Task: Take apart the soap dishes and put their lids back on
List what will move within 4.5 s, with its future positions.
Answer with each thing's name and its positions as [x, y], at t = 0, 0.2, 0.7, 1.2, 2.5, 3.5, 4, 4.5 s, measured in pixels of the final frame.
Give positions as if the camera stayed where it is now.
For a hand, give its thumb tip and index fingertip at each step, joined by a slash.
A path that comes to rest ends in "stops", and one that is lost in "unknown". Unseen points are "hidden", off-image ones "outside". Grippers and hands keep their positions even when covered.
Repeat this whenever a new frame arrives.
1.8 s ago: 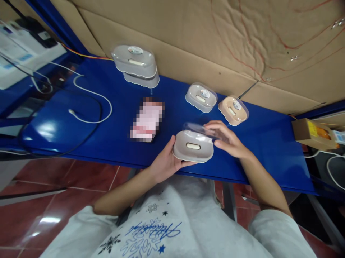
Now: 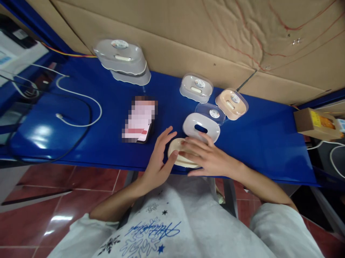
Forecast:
clear soap dish lid with sticker: [210, 114] [210, 114] [210, 114] [210, 114] [181, 143] [181, 144] stops
grey slotted soap dish body: [201, 128] [201, 128] [201, 125] [182, 141] [181, 145] [181, 147] stops
cream soap dish base: [184, 153] [183, 154] [176, 144] [180, 148] [181, 145] [181, 147] stops
left hand: [178, 151]/[177, 134] [169, 145]/[168, 132] [161, 135]/[169, 133] [160, 133]/[176, 135] [166, 138]/[177, 134] [161, 132]/[181, 132] [161, 132]/[182, 133] [162, 134]/[179, 136]
right hand: [188, 174]/[179, 155] [187, 172]/[184, 166] [197, 151]/[191, 133] [199, 157]/[184, 153] [190, 159]/[179, 148] [190, 165]/[185, 145] [191, 163]/[183, 146] [192, 162]/[182, 153]

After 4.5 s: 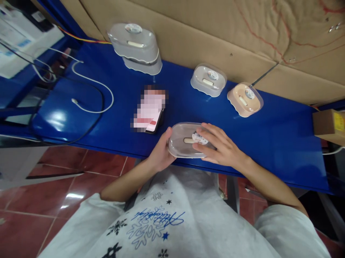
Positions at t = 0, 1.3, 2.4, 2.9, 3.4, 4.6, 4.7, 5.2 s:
clear soap dish lid with sticker: [190, 138] [221, 99] stops
grey slotted soap dish body: [189, 141] [219, 104] stops
cream soap dish base: [189, 141] [219, 103] stops
clear soap dish lid with sticker: [246, 97] [274, 97] [259, 101] stops
peach slotted soap dish body: [244, 101] [261, 94] [195, 143] [201, 132] [248, 131] [254, 125] [234, 134] [209, 138]
cream soap dish base: [243, 102] hidden [195, 144] [189, 148] [195, 146] [213, 138] stops
left hand: [172, 125]/[188, 129] [183, 135]/[196, 136] [175, 125]/[197, 129] [175, 126]/[194, 127] [180, 128]/[196, 128] [191, 147]/[195, 131] stops
right hand: [199, 156]/[192, 146] [262, 102]/[274, 87] [205, 160]/[197, 140] [204, 148]/[197, 136] [245, 140]/[246, 132] [250, 140]/[251, 129] [238, 153]/[236, 139] [213, 155]/[207, 143]

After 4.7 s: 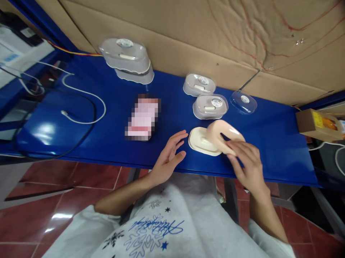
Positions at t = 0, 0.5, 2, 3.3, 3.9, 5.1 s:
clear soap dish lid with sticker: [211, 105] [211, 105] [211, 105] [211, 105] [211, 105] [200, 117]
grey slotted soap dish body: [210, 109] [210, 109] [210, 109] [210, 109] [210, 109] [187, 138]
cream soap dish base: [210, 108] [210, 108] [210, 108] [210, 108] [210, 108] [188, 138]
clear soap dish lid with sticker: [244, 101] [244, 101] [188, 147] [190, 150] [246, 120] [252, 108]
peach slotted soap dish body: [225, 137] [202, 142] [188, 150] [189, 153] [244, 123] [250, 111]
cream soap dish base: [205, 142] [205, 142] hidden [191, 153] [244, 122] [249, 111]
left hand: [184, 151]/[187, 136] [185, 151]/[187, 135] [178, 140]/[192, 136] [178, 138]/[187, 137] [182, 146]/[192, 146] [169, 132]/[185, 130]
right hand: [230, 154]/[227, 141] [207, 158]/[200, 147] [198, 163]/[195, 147] [199, 166]/[203, 150] [246, 135]/[256, 121] [211, 128]/[203, 114]

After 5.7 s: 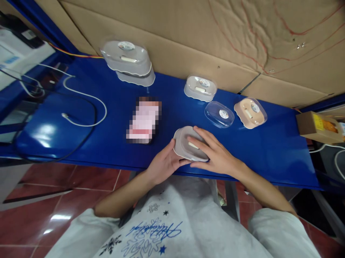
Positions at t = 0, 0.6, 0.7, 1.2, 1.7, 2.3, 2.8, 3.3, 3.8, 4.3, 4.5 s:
clear soap dish lid with sticker: [219, 115] [219, 115] [219, 115] [219, 115] [219, 115] [219, 115] [219, 115] [219, 115] [219, 115] [219, 115] [225, 107]
grey slotted soap dish body: [191, 145] [208, 124] [209, 122] [214, 120] [214, 120] [214, 120] [195, 131] [189, 142] [190, 144] [187, 144] [190, 147]
left hand: [175, 137]/[189, 134] [178, 151]/[165, 126] [184, 155]/[179, 131] [183, 160]/[185, 158] [164, 145]/[172, 141] [181, 145]/[188, 141] [171, 134]/[187, 136] [173, 137]/[184, 134] [172, 138]/[181, 134] [173, 138]/[180, 133] [174, 139]/[179, 136]
right hand: [193, 166]/[189, 136] [207, 138]/[204, 123] [208, 135]/[205, 121] [217, 137]/[208, 133] [196, 157]/[192, 158] [200, 164]/[192, 157] [202, 144]/[197, 136] [199, 156]/[188, 153] [200, 158]/[189, 157] [200, 162]/[191, 150] [220, 121]/[226, 104]

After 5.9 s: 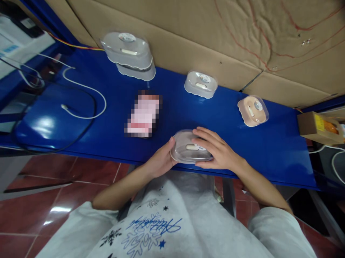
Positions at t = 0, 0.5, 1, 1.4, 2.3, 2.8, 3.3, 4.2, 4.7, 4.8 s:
clear soap dish lid with sticker: [192, 145] [190, 144] [190, 144] [191, 143] [190, 143] [224, 111] [232, 106] stops
grey slotted soap dish body: [191, 148] [190, 146] [190, 146] [190, 145] [189, 145] [223, 115] [230, 109] stops
cream soap dish base: [192, 147] [190, 145] [190, 145] [190, 144] [190, 144] [223, 115] [225, 113] [230, 109] stops
clear soap dish lid with sticker: [202, 82] [202, 82] [202, 82] [202, 82] [202, 82] [202, 82] [199, 83] [194, 106] [202, 92] [202, 92]
grey slotted soap dish body: [201, 87] [201, 87] [201, 87] [201, 87] [201, 87] [201, 87] [198, 88] [186, 139] stops
cream soap dish base: [201, 86] [201, 86] [201, 86] [201, 86] [201, 86] [201, 86] [200, 87] [186, 138] stops
left hand: [174, 135]/[189, 136] [175, 134]/[187, 136] [173, 134]/[189, 136] [172, 133]/[188, 136] [172, 132]/[187, 132] [179, 139]/[189, 130] [179, 139]/[187, 134] [166, 128]/[182, 124] stops
right hand: [195, 165]/[191, 141] [194, 166]/[188, 144] [195, 168]/[191, 144] [195, 167]/[192, 144] [194, 163]/[190, 143] [220, 127]/[225, 108] [202, 96]/[204, 73] [195, 122]/[194, 101] [188, 160]/[182, 125] [186, 159]/[181, 130]

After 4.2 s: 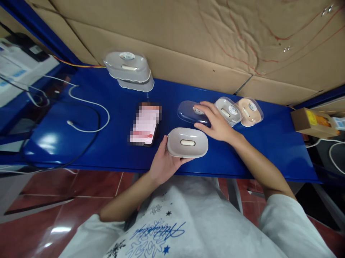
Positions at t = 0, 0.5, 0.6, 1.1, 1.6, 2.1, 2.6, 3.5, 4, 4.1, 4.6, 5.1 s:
clear soap dish lid with sticker: [193, 113] [198, 98] stops
grey slotted soap dish body: [188, 143] [186, 143] [187, 143] [188, 138] [201, 124] [203, 117] [203, 117] [203, 117] [203, 117] [203, 117] [203, 117] [193, 125]
cream soap dish base: [188, 143] [187, 142] [188, 143] [186, 149] [194, 155] [190, 147] [190, 146] [197, 140] [196, 139] [196, 139] [187, 143] [188, 145]
left hand: [168, 135]/[183, 129] [167, 135]/[181, 130] [167, 135]/[182, 130] [168, 135]/[181, 129] [178, 141]/[187, 144] [174, 137]/[187, 135] [174, 136]/[186, 135] [179, 152]/[175, 138] [179, 151]/[175, 139] [178, 150]/[175, 138] [165, 134]/[184, 132] [168, 135]/[184, 132]
right hand: [195, 127]/[193, 108] [192, 164]/[183, 131] [189, 162]/[182, 136] [197, 150]/[188, 130] [202, 134]/[198, 121] [189, 167]/[181, 142] [190, 166]/[182, 141] [195, 155]/[190, 138] [202, 139]/[196, 130] [194, 152]/[192, 137] [193, 161]/[184, 149] [200, 140]/[195, 130]

